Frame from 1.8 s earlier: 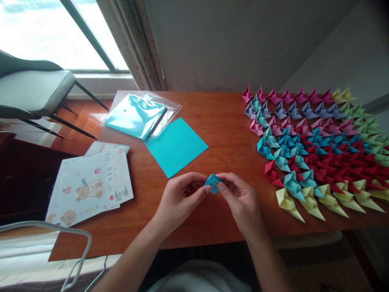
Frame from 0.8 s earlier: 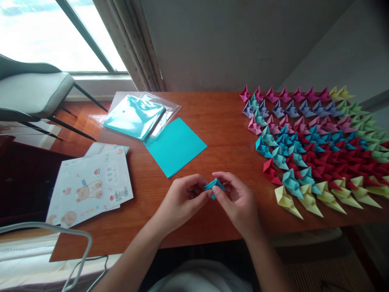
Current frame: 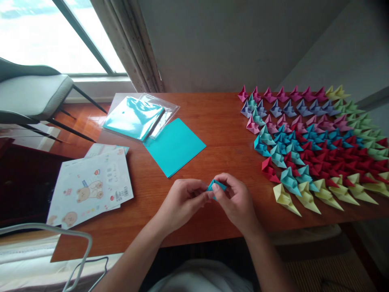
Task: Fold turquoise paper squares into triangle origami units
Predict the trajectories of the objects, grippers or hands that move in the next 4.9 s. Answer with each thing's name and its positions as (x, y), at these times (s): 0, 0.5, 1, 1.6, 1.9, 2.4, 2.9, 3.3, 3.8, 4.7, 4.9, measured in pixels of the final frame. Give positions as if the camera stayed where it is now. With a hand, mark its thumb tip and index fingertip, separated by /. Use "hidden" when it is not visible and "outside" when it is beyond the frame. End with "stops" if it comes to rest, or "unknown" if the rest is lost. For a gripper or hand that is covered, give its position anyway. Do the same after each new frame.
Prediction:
left hand: (217, 196)/(211, 204) (218, 196)/(211, 204) (214, 190)/(211, 201) (214, 188)/(211, 195) (214, 187)/(211, 194) (214, 192)/(214, 193) (214, 195)/(214, 195) (211, 187)/(210, 178) (213, 189)/(209, 185) (217, 196)/(220, 195) (213, 188)/(212, 189)
right hand: (213, 185)/(212, 186) (214, 186)/(212, 188) (212, 184)/(212, 185) (211, 185)/(210, 180) (213, 183)/(212, 178) (219, 182)/(216, 189) (216, 181)/(211, 186) (214, 190)/(207, 179) (216, 190)/(213, 187) (217, 185)/(219, 189) (224, 183)/(215, 186)

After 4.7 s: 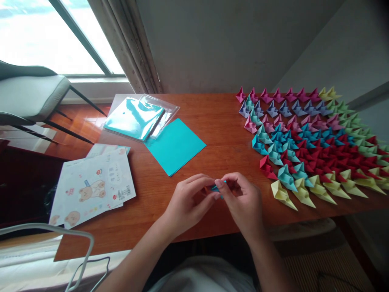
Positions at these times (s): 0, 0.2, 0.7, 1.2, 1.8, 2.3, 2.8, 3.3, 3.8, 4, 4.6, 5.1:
turquoise origami boat: (216, 187) (212, 184) (209, 182) (213, 185) (214, 188) (212, 185) (214, 186) (208, 180) (214, 186) (213, 187) (210, 183) (214, 182)
left hand: (218, 193)/(221, 191) (215, 185)/(213, 186) (215, 183)/(212, 183) (216, 187)/(215, 187) (218, 189)/(216, 189) (216, 187)/(212, 189) (214, 186)/(210, 194) (209, 182)/(206, 189) (214, 186)/(212, 194) (216, 187)/(211, 193) (214, 189)/(210, 183) (214, 187)/(214, 186)
right hand: (217, 182)/(220, 186) (224, 179)/(216, 183) (213, 184)/(210, 181) (215, 182)/(212, 182) (217, 178)/(215, 184) (214, 179)/(212, 186) (214, 182)/(214, 189) (210, 183)/(213, 194) (216, 183)/(215, 187) (216, 184)/(215, 187) (218, 186)/(216, 191) (221, 185)/(218, 185)

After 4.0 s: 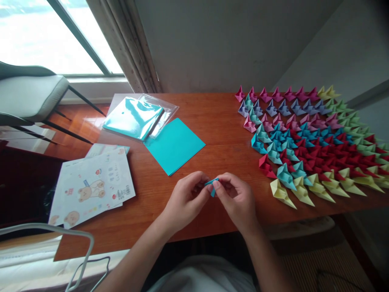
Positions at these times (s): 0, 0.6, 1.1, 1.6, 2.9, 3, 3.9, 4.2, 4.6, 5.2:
turquoise origami boat: (212, 186) (209, 183) (213, 182) (217, 181) (214, 181) (213, 180) (215, 176) (215, 174) (214, 171) (214, 175)
left hand: (215, 186)/(211, 192) (213, 188)/(210, 182) (214, 187)/(213, 185) (210, 183)/(215, 182) (201, 175)/(204, 178) (200, 174)/(202, 177) (201, 174)/(204, 174) (198, 173)/(201, 171) (200, 174)/(202, 169) (201, 176)/(204, 174)
right hand: (215, 183)/(214, 186) (217, 185)/(216, 190) (220, 184)/(217, 184) (219, 185)/(216, 181) (227, 182)/(227, 185) (228, 182)/(227, 185) (231, 178)/(229, 179) (229, 178)/(229, 176) (228, 172)/(227, 165) (228, 181)/(226, 183)

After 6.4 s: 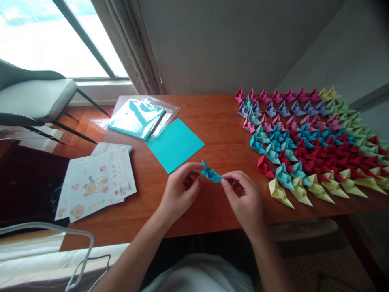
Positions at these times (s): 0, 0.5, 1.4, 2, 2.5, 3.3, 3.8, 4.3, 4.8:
turquoise origami boat: (211, 174) (215, 177) (216, 178) (216, 178) (214, 178) (216, 177) (334, 121) (327, 129) (320, 128)
right hand: (223, 181)/(222, 179) (230, 182)/(225, 178) (233, 183)/(229, 182) (233, 185)/(228, 183) (225, 179)/(222, 176) (227, 175)/(225, 182) (341, 119)/(340, 123) (332, 124)/(332, 126) (325, 126)/(323, 130)

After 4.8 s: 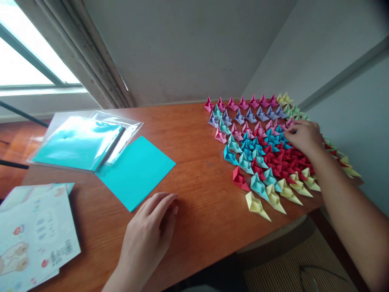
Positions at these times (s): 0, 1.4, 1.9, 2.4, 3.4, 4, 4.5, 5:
turquoise paper square: (137, 171) (138, 167) (138, 168) (186, 198) (177, 213) (173, 216) (177, 220) (178, 225)
left hand: (174, 209)/(178, 200) (137, 192)/(139, 200) (139, 196)/(141, 196) (157, 221)/(151, 231) (152, 228)/(138, 249) (129, 237)/(140, 230) (151, 251)/(160, 249) (147, 237)/(148, 212)
right hand: (287, 131)/(285, 134) (182, 251)/(175, 258) (182, 248)/(173, 254) (203, 224)/(210, 195) (216, 226)/(199, 220) (209, 227)/(203, 229) (209, 241)/(208, 246) (209, 219)/(208, 218)

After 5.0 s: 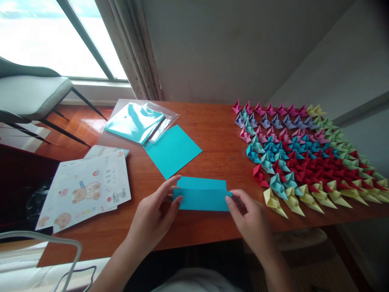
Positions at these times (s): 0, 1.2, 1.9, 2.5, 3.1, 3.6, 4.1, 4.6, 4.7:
turquoise paper square: (202, 196) (201, 192) (201, 193) (204, 197) (209, 200) (208, 203) (204, 205) stops
left hand: (178, 198)/(180, 179) (219, 227)/(216, 198) (218, 226)/(216, 197) (190, 196)/(185, 171) (189, 193)/(188, 184) (192, 194)/(187, 188) (189, 195)/(186, 190) (189, 197)/(189, 191) (189, 197)/(189, 191)
right hand: (228, 199)/(226, 200) (221, 190)/(218, 178) (219, 189)/(219, 185) (230, 194)/(228, 191) (238, 192)/(235, 193) (235, 192)/(232, 191) (229, 194)/(229, 195) (231, 195)/(230, 197) (231, 195)/(230, 198)

